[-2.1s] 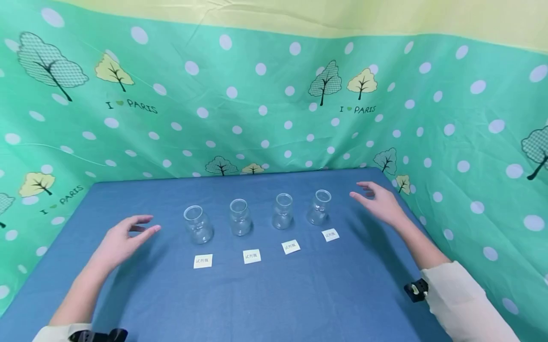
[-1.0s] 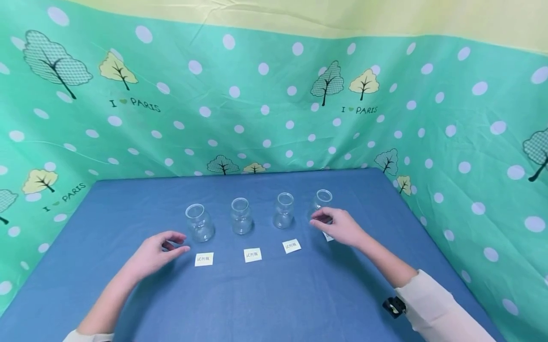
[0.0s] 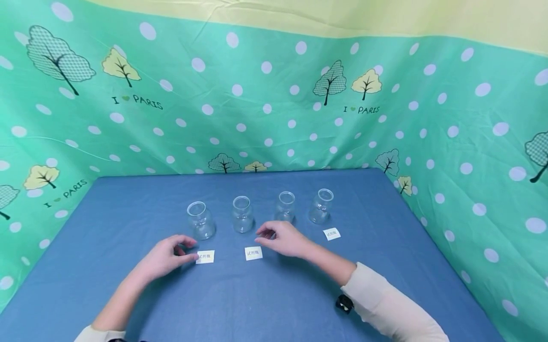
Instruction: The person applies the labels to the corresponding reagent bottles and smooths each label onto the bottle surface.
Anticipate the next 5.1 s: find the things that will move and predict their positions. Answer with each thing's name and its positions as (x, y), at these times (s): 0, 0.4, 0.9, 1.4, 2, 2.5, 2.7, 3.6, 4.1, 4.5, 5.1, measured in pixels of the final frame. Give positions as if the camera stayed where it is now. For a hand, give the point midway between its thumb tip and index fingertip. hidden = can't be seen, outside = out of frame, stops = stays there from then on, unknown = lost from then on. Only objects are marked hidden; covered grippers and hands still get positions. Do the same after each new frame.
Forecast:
white sticker label with writing: (205, 256) (205, 256) (205, 256) (205, 257) (206, 256) (210, 250) (212, 249) (222, 245) (229, 245) (237, 248) (240, 251)
left hand: (192, 253) (192, 258) (194, 259) (194, 260) (193, 260) (197, 256) (198, 255) (207, 254) (217, 255) (228, 256) (234, 254)
right hand: (253, 240) (232, 249) (212, 256) (206, 260) (206, 259) (211, 253) (214, 252) (224, 248) (227, 253) (232, 255) (236, 253)

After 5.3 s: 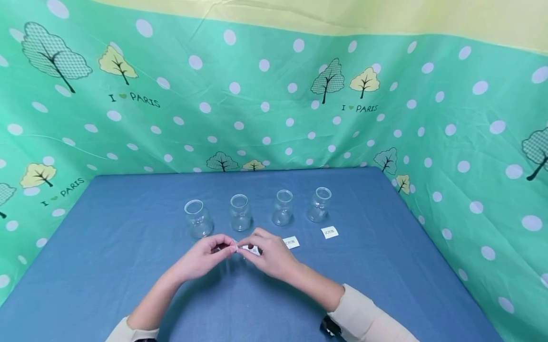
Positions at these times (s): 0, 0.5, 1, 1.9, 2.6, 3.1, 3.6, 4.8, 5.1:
white sticker label with writing: (236, 249) (237, 248) (241, 242) (250, 232) (253, 230) stops
pale label backing paper: hidden hidden (237, 242) (231, 238) (218, 244) (206, 247) (203, 249) (201, 252) (197, 251)
left hand: (232, 252) (232, 252) (229, 251) (220, 249) (207, 252) (197, 255) (190, 258) stops
right hand: (233, 251) (235, 250) (244, 243) (256, 232) stops

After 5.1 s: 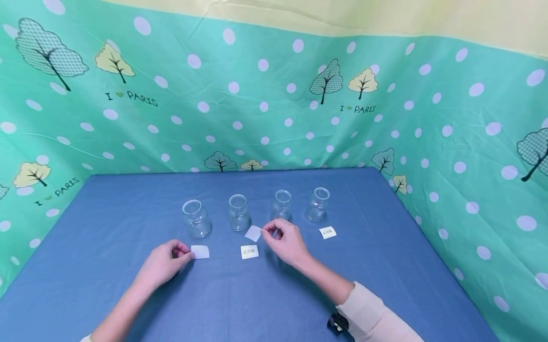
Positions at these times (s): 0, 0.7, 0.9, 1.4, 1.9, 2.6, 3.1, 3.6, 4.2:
white sticker label with writing: (253, 233) (252, 233) (250, 233) (244, 236) (243, 238) (243, 233) (242, 235) (241, 236) (231, 235)
left hand: (185, 257) (207, 246) (214, 245) (232, 243) (236, 240) (234, 240) (231, 239) (230, 240) (220, 241)
right hand: (259, 234) (257, 234) (254, 234) (248, 238) (243, 243) (240, 246) (241, 244) (246, 234) (236, 236)

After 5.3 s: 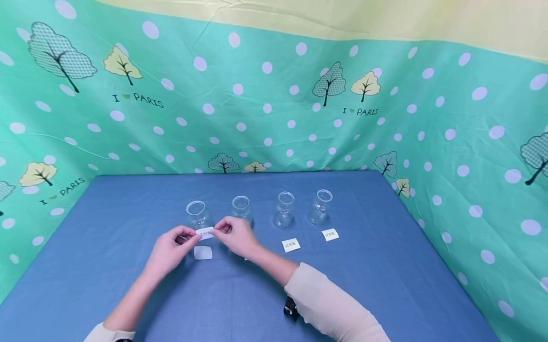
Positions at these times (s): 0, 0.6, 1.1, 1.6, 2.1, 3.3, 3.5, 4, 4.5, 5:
left hand: (193, 238) (187, 237) (187, 235) (187, 234) (186, 225) (185, 224) (185, 225) (187, 228) (183, 226) (185, 237)
right hand: (208, 232) (203, 230) (203, 229) (204, 229) (199, 221) (203, 219) (204, 219) (202, 224) (206, 225) (210, 233)

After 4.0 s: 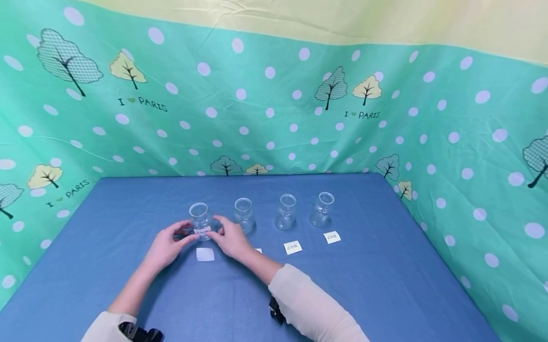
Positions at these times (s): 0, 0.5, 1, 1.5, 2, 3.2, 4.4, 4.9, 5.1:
left hand: (190, 230) (186, 227) (187, 239) (206, 246) (229, 253) (243, 258) (244, 255) stops
right hand: (204, 225) (208, 226) (212, 235) (220, 247) (237, 249) (254, 258) (255, 250) (254, 248) (254, 244)

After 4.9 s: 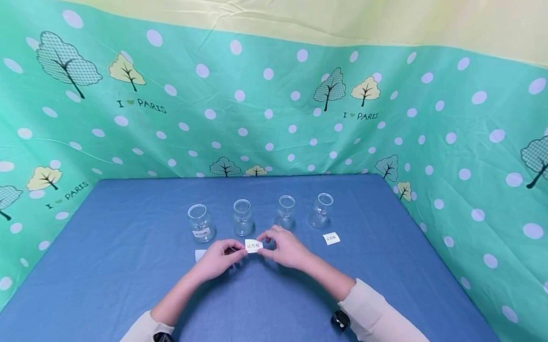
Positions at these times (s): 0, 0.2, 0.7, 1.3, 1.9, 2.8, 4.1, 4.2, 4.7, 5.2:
white sticker label with writing: (253, 246) (253, 244) (253, 246) (252, 249) (252, 250) (254, 248) (270, 233) (272, 233) (276, 230) (276, 229)
right hand: (253, 249) (253, 246) (249, 253) (248, 252) (247, 252) (250, 249) (273, 232) (275, 230) (279, 227) (279, 227)

